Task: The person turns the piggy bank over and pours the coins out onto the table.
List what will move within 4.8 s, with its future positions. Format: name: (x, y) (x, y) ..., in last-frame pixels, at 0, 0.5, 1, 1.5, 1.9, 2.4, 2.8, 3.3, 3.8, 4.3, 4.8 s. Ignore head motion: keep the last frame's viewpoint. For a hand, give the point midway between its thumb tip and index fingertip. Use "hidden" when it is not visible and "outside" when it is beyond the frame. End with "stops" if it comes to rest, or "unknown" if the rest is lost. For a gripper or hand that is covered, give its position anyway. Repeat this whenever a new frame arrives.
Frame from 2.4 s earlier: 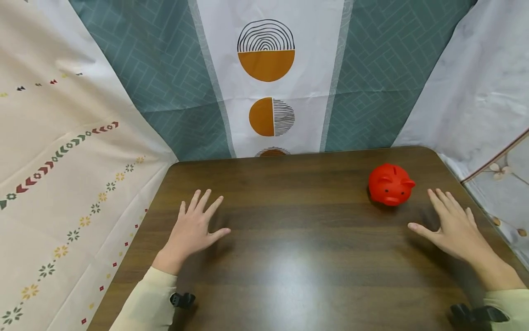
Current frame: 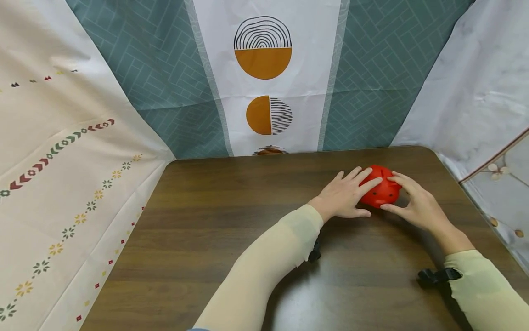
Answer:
red piggy bank: (380, 187) (370, 187) (356, 187) (335, 189) (321, 191) (304, 194) (295, 197) stops
left hand: (375, 198) (367, 197) (351, 195) (330, 197) (315, 199) (298, 202) (289, 204) unknown
right hand: (385, 195) (375, 195) (361, 195) (338, 196) (323, 198) (306, 202) (296, 204) stops

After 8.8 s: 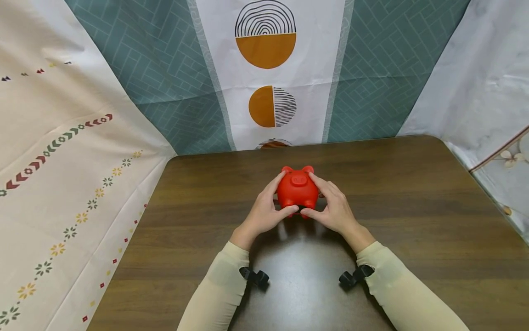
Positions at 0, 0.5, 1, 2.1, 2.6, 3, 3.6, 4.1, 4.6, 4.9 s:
black round piggy bank plug: (298, 209) (298, 208) (299, 209) (304, 204) (304, 204) (304, 201) (299, 196) (297, 197) stops
left hand: (290, 189) (289, 187) (290, 188) (297, 201) (298, 201) (298, 200) (294, 194) stops

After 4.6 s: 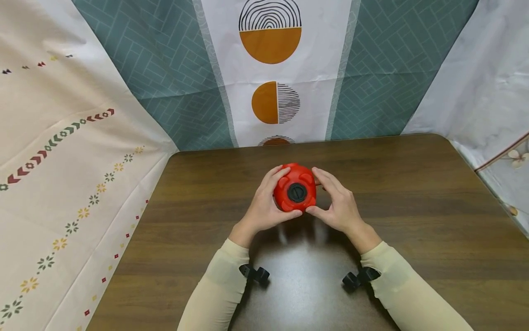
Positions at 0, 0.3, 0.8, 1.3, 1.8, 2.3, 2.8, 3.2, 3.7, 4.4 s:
right hand: (307, 188) (304, 189) (300, 197) stops

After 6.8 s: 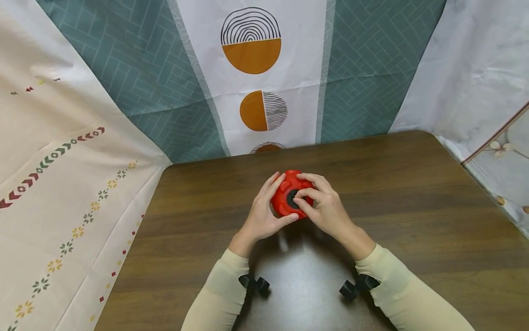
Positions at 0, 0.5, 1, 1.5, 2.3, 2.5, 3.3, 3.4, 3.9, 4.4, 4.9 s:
red piggy bank: (292, 195) (291, 194) (291, 193) (291, 195) (290, 197) (290, 198) (290, 201) (290, 203) (289, 206) (289, 198) (290, 195)
black round piggy bank plug: (294, 199) (293, 199) (292, 201) (292, 202) (292, 204) (291, 204) (292, 208) (291, 209) (292, 211) (290, 204) (291, 202)
right hand: (293, 201) (292, 201) (291, 202) (290, 203) (289, 205) (290, 206) (290, 210) (289, 211) (289, 212) (289, 206) (290, 204)

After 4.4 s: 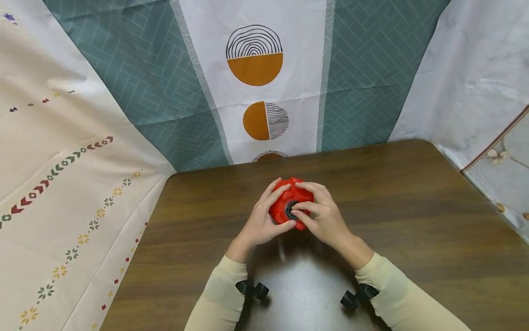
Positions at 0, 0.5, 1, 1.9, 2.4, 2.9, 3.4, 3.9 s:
black round piggy bank plug: (292, 210) (293, 208) (294, 208) (294, 209) (300, 207) (319, 208) (344, 206) (361, 201)
right hand: (291, 212) (292, 209) (291, 210) (290, 212) (296, 209) (315, 210) (342, 209) (360, 204)

